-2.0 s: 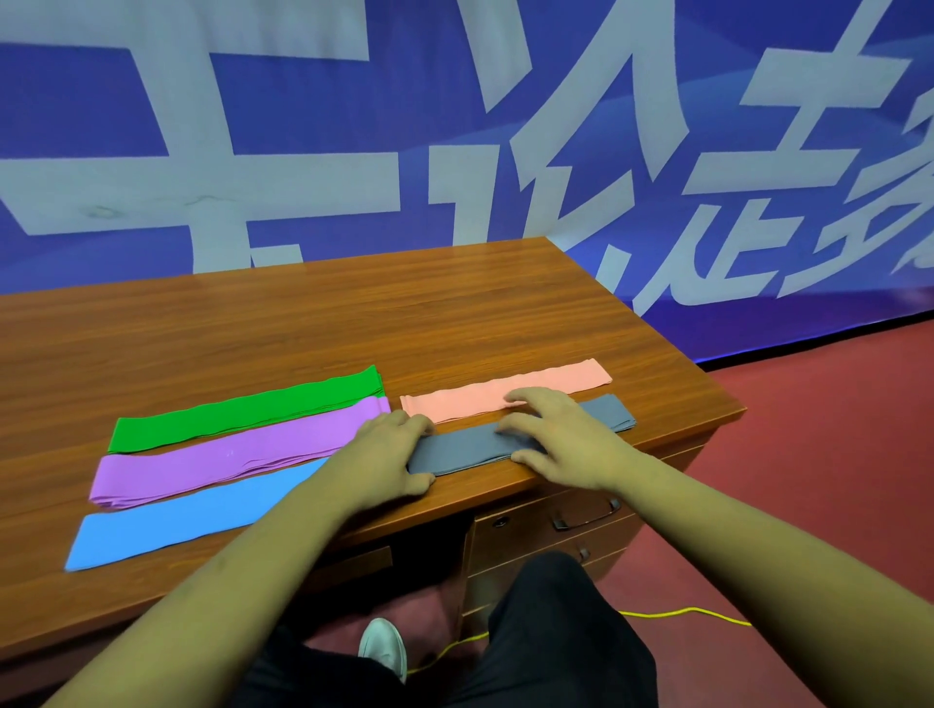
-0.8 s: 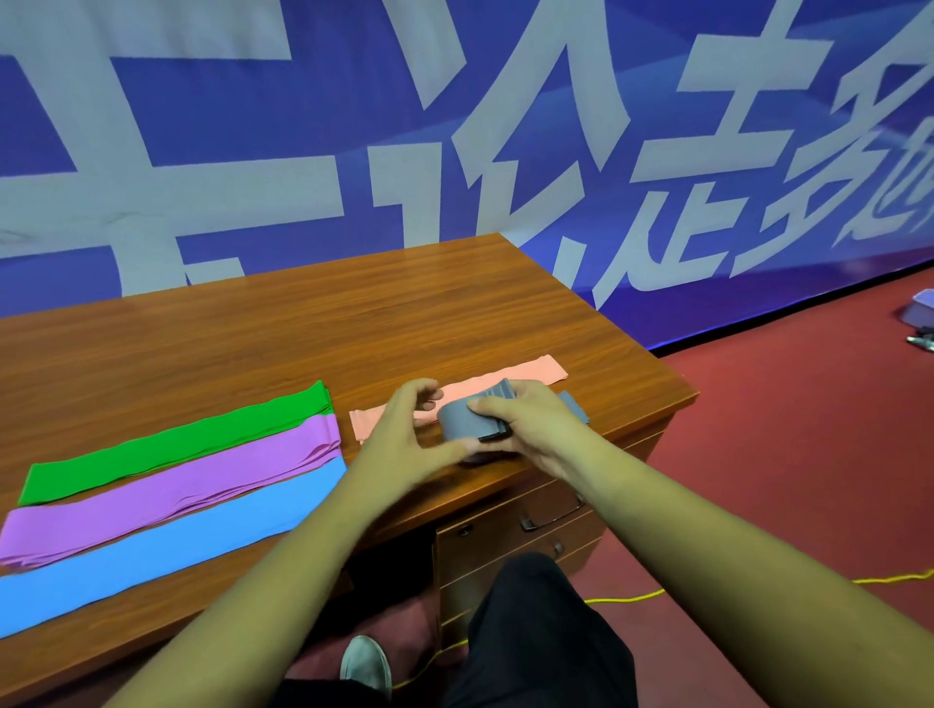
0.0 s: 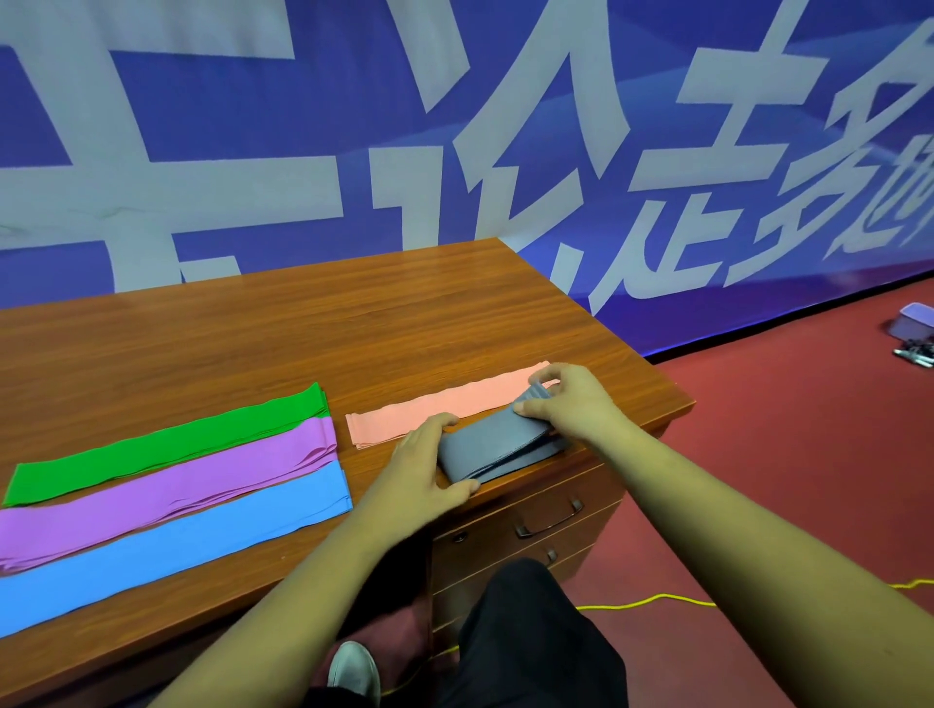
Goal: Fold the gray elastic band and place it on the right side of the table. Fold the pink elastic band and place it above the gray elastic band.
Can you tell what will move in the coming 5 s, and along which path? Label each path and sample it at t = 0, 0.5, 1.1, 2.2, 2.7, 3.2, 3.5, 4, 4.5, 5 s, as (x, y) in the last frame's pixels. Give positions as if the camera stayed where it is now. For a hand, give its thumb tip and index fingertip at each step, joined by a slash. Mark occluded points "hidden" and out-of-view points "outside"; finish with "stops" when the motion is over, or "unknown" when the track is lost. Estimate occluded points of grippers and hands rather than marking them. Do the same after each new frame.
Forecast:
pink elastic band: (450, 403) (450, 403) (450, 403) (423, 393) (432, 353) (448, 336) (480, 345) (494, 374) (473, 387) (458, 400)
left hand: (479, 481)/(458, 416) (477, 476)/(470, 435) (455, 467)/(456, 442) (383, 428)/(370, 414) (428, 367)/(435, 369) (465, 389)/(447, 345) (469, 392)/(461, 360) (472, 404)/(468, 364) (450, 413)/(445, 389) (375, 382)/(377, 374)
right hand: (514, 408)/(531, 388) (533, 418)/(544, 389) (526, 432)/(519, 423) (439, 400)/(436, 410) (430, 337)/(422, 364) (455, 338)/(448, 343) (501, 333)/(499, 338) (525, 370)/(537, 372) (513, 381)/(522, 382) (472, 353)/(470, 345)

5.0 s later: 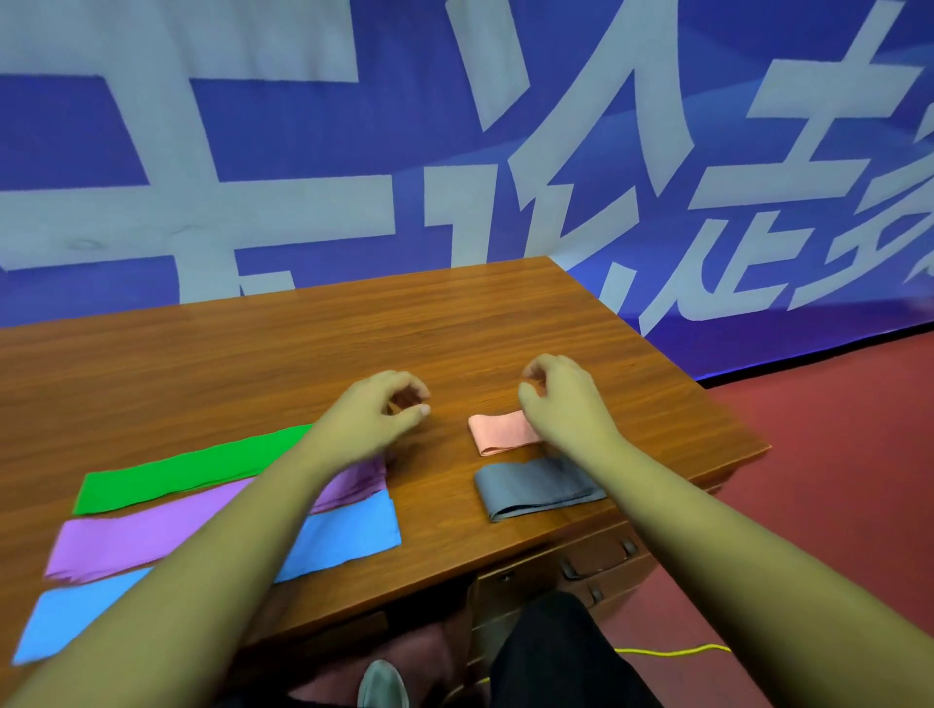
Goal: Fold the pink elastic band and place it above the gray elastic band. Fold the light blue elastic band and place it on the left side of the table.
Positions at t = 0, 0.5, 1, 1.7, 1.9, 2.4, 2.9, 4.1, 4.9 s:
light blue elastic band: (314, 543) (314, 543) (253, 544) (217, 530) (251, 530) (227, 516) (259, 550) (169, 608) (169, 608)
purple elastic band: (182, 523) (182, 523) (182, 523) (182, 523) (182, 523) (182, 523) (182, 523) (205, 519) (175, 499)
left hand: (427, 411)/(429, 404) (74, 578)/(76, 571) (84, 612)/(36, 635) (184, 564)/(135, 529) (193, 563)/(170, 540) (220, 586)/(206, 515) (207, 598)/(196, 529) (68, 555)/(38, 555) (161, 493)/(122, 480)
right hand: (528, 385)/(526, 376) (257, 562)/(257, 539) (210, 616)/(210, 582) (168, 529)/(163, 541) (200, 533)/(225, 528) (188, 514)/(202, 501) (304, 514)/(319, 509) (185, 529)/(203, 503) (178, 429)/(175, 465)

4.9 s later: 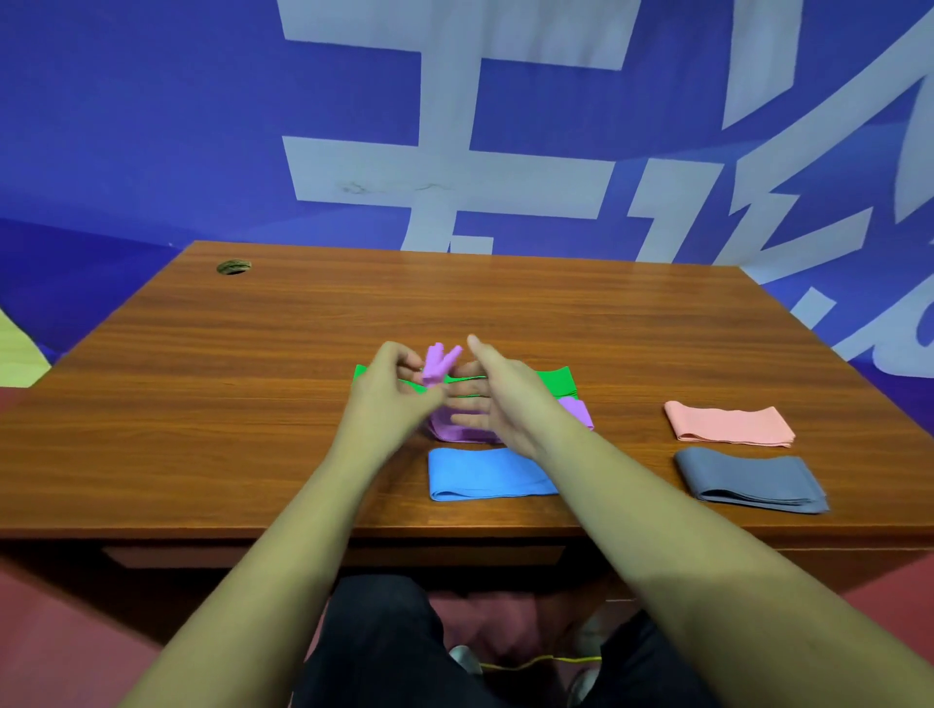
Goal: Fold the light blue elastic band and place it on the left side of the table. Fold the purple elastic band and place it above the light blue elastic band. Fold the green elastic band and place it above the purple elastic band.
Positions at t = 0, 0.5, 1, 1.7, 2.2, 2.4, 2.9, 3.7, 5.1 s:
purple elastic band: (450, 397) (474, 392) (490, 369) (483, 413) stops
green elastic band: (464, 381) (464, 381) (464, 381) (464, 381) (464, 381) (464, 381) (464, 381) (448, 377) (515, 355)
left hand: (444, 390)/(422, 371) (458, 396)/(448, 381) (486, 410)/(468, 368) (461, 432)/(460, 384) (452, 438)/(455, 410) (452, 440)/(456, 417) (436, 416)/(452, 406) (373, 379)/(353, 386) (488, 379)/(483, 347)
right hand: (463, 343)/(445, 372) (461, 378)/(467, 381) (479, 348)/(482, 347) (509, 404)/(534, 402) (513, 415)/(534, 392) (511, 414)/(522, 410) (530, 403)/(527, 412) (443, 375)/(459, 402) (532, 343)/(541, 340)

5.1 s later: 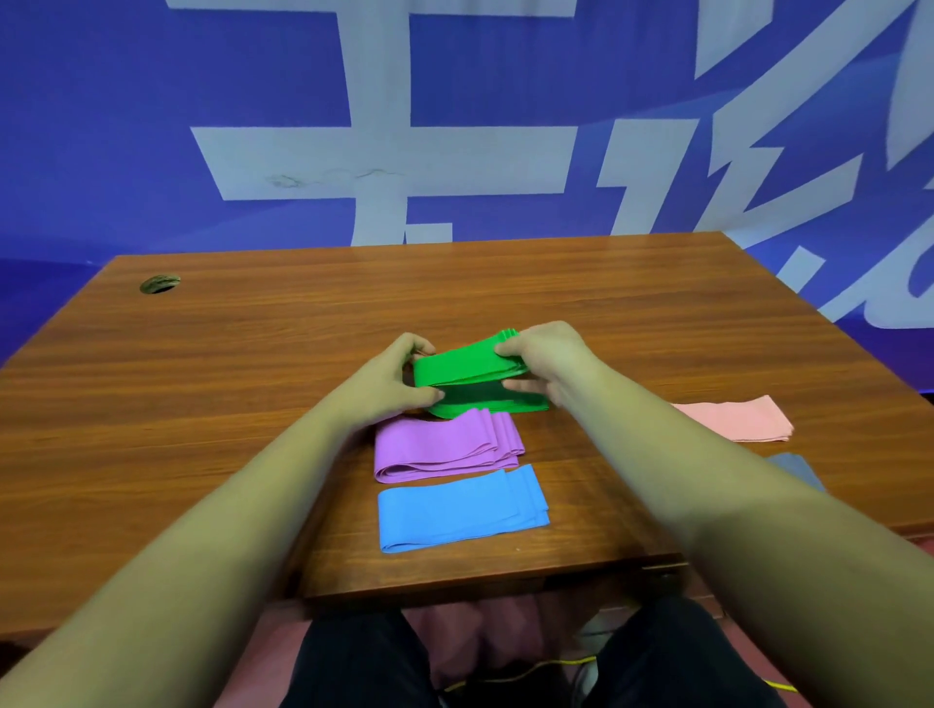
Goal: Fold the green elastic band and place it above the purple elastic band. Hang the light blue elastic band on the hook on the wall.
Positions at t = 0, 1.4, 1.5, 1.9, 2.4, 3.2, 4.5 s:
light blue elastic band: (461, 509) (424, 516) (425, 514) (438, 521) (483, 413) (549, 27) outside
green elastic band: (470, 371) (480, 400) (480, 400) (480, 400) (480, 400) (480, 400) hidden
left hand: (444, 398)/(438, 359) (383, 510)/(392, 498) (386, 512)/(396, 502) (411, 518)/(399, 510) (467, 393)/(472, 393) outside outside
right hand: (493, 349)/(503, 345) (403, 496)/(406, 476) (406, 494)/(404, 480) (400, 522)/(409, 502) (496, 371)/(497, 362) outside outside

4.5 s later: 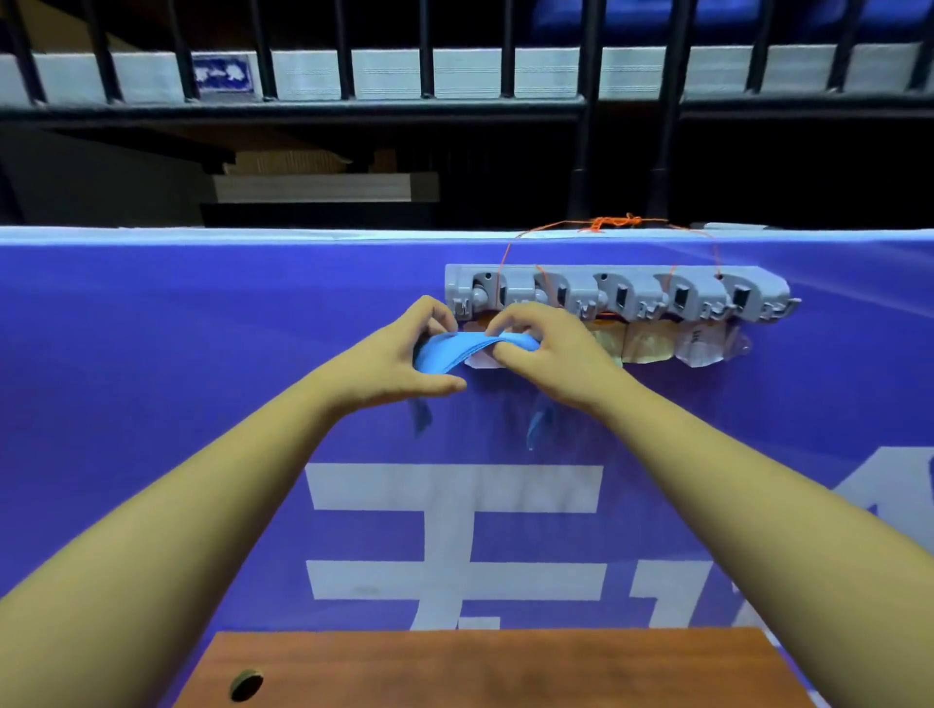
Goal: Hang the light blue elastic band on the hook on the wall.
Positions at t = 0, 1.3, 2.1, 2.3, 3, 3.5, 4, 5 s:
light blue elastic band: (470, 349) (693, 296) (722, 360) (725, 360) (721, 365) (711, 364) stops
left hand: (466, 381)/(454, 339) (700, 304)/(692, 289) (709, 325)/(720, 300) (720, 327)/(730, 300) (733, 315)/(739, 300) (731, 320)/(738, 294) (725, 324)/(740, 303) (645, 547)/(646, 543)
right hand: (497, 350)/(488, 344) (735, 290)/(729, 286) (757, 321)/(743, 299) (756, 326)/(737, 305) (758, 311)/(744, 302) (754, 325)/(742, 309) (751, 324)/(741, 312) (748, 583)/(742, 564)

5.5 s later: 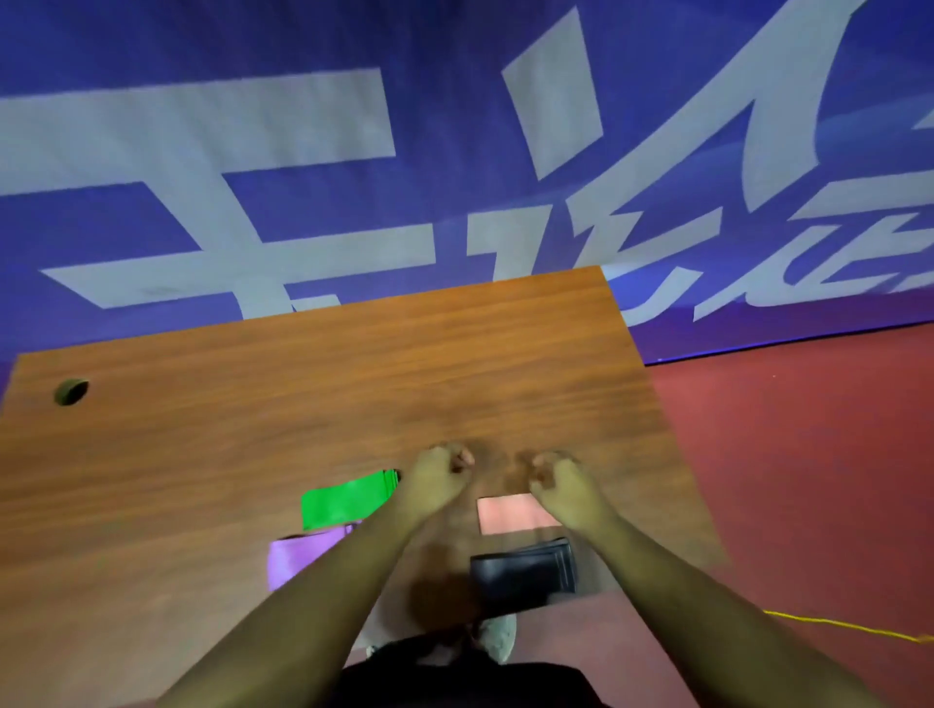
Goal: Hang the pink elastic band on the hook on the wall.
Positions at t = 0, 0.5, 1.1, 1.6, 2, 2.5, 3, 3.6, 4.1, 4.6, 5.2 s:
pink elastic band: (514, 512) (505, 506) (501, 508) (472, 413) (389, 361) (132, 202) outside hidden hidden hidden hidden
left hand: (460, 475)/(472, 471) (481, 519)/(486, 504) (482, 516)/(482, 505) (451, 415)/(456, 409) unknown
right hand: (534, 487)/(531, 473) (512, 513)/(500, 489) (506, 506)/(499, 502) (490, 405)/(483, 404) unknown

